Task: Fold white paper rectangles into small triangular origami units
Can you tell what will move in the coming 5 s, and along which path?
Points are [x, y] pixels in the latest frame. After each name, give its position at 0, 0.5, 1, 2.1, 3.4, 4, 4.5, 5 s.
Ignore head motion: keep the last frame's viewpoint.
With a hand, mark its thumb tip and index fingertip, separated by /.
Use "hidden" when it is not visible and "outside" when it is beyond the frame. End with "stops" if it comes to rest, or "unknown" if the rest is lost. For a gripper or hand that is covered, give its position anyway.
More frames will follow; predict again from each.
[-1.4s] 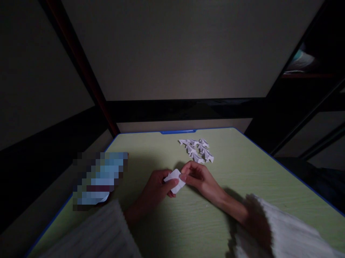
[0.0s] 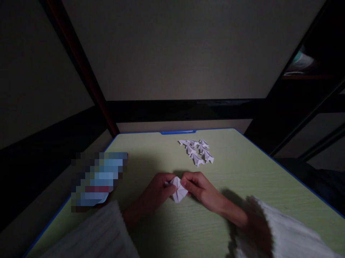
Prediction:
partly folded white origami paper: [178, 190] [176, 185] [176, 181] [173, 177] [174, 176] [173, 176] [174, 176] [173, 179]
left hand: [178, 188]/[178, 192] [182, 184]/[180, 188] [180, 180]/[179, 185] [180, 179]/[180, 180] [178, 179]/[180, 179] [179, 175]/[180, 176] [176, 171]/[180, 174] [179, 177]/[180, 178]
right hand: [179, 181]/[186, 192] [179, 180]/[186, 189] [180, 178]/[185, 186] [180, 180]/[179, 178] [182, 179]/[179, 179] [180, 177]/[184, 180] stops

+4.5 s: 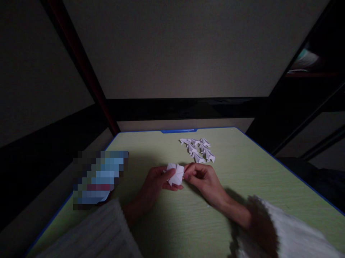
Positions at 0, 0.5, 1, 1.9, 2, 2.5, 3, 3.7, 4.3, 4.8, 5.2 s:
partly folded white origami paper: [175, 174] [174, 178] [176, 180] [179, 187] [179, 187] [178, 187] [179, 188] [182, 198] [179, 188] [179, 182] [178, 172]
left hand: [177, 170]/[181, 173] [180, 175]/[181, 176] [183, 179]/[183, 184] [186, 186]/[188, 192] [185, 187]/[187, 192] [182, 187]/[185, 193] [184, 187]/[184, 191] [189, 198]/[189, 203] [185, 189]/[187, 195] [175, 171]/[182, 182] [178, 173]/[177, 180]
right hand: [184, 177]/[186, 179] [183, 178]/[187, 181] [182, 177]/[187, 183] [183, 184]/[192, 194] [183, 185]/[191, 195] [186, 183]/[187, 192] [182, 187]/[188, 197] [180, 189]/[190, 200] [182, 185]/[188, 196] [184, 176]/[189, 189] [181, 178]/[184, 176]

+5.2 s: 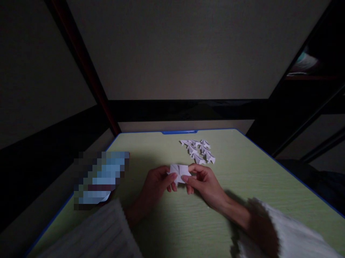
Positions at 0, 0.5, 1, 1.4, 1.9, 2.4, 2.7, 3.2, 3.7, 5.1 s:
left hand: [179, 174]/[177, 181] [174, 167]/[178, 172] [178, 173]/[180, 171] [178, 173]/[179, 176] [179, 174]/[171, 169] [177, 172]/[171, 168] [178, 175]/[170, 167] [179, 175]/[172, 168] [183, 178]/[173, 167] [181, 179]/[171, 165]
right hand: [181, 179]/[184, 177] [187, 179]/[179, 172] [183, 183]/[178, 179] [188, 180]/[187, 178] [181, 184]/[181, 179] [181, 183]/[180, 180] [180, 182]/[179, 180] [181, 177]/[183, 180] [182, 176]/[184, 180] [182, 175]/[188, 184]

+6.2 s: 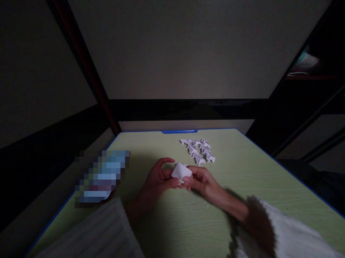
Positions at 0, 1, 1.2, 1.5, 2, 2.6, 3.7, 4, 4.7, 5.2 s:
partly folded white origami paper: [181, 173] [181, 177] [180, 172] [180, 170] [183, 176] [183, 177] [182, 180] [181, 179] [180, 179] [183, 178]
left hand: [182, 180]/[174, 163] [184, 185]/[178, 161] [182, 179]/[174, 162] [183, 176]/[184, 178] [184, 182]/[187, 192] [185, 185]/[187, 191] [183, 180]/[180, 186] [182, 179]/[180, 183] [180, 177]/[179, 177] [181, 178]/[183, 176]
right hand: [182, 178]/[184, 184] [182, 191]/[182, 190] [181, 183]/[181, 183] [181, 179]/[183, 183] [183, 187]/[187, 199] [184, 188]/[187, 200] [182, 178]/[193, 184] [182, 174]/[186, 177] [184, 173]/[185, 179] [186, 171]/[186, 176]

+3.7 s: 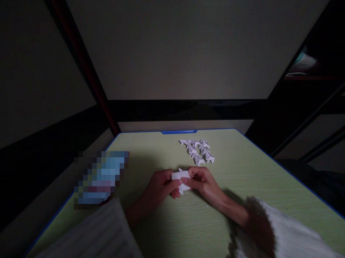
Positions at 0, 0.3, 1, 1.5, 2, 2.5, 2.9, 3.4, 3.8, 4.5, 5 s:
left hand: [182, 181]/[179, 187] [181, 180]/[179, 184] [179, 177]/[178, 178] [180, 179]/[182, 177] [179, 180]/[181, 179] [177, 179]/[180, 175] [175, 177]/[176, 175] [177, 182]/[180, 182] [179, 176]/[179, 179] [183, 178]/[185, 188] [182, 178]/[183, 187]
right hand: [181, 179]/[192, 185] [182, 174]/[186, 178] [183, 174]/[184, 179] [185, 171]/[185, 176] [186, 174]/[186, 176] [183, 174]/[186, 180] stops

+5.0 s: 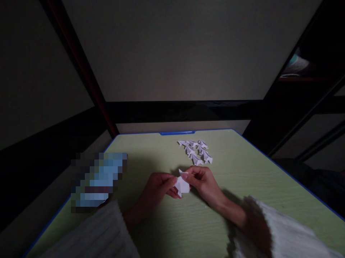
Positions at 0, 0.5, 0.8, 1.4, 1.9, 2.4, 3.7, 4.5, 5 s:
right hand: [181, 174]/[184, 181] [178, 181]/[185, 183] [181, 177]/[185, 182] [184, 171]/[185, 178] stops

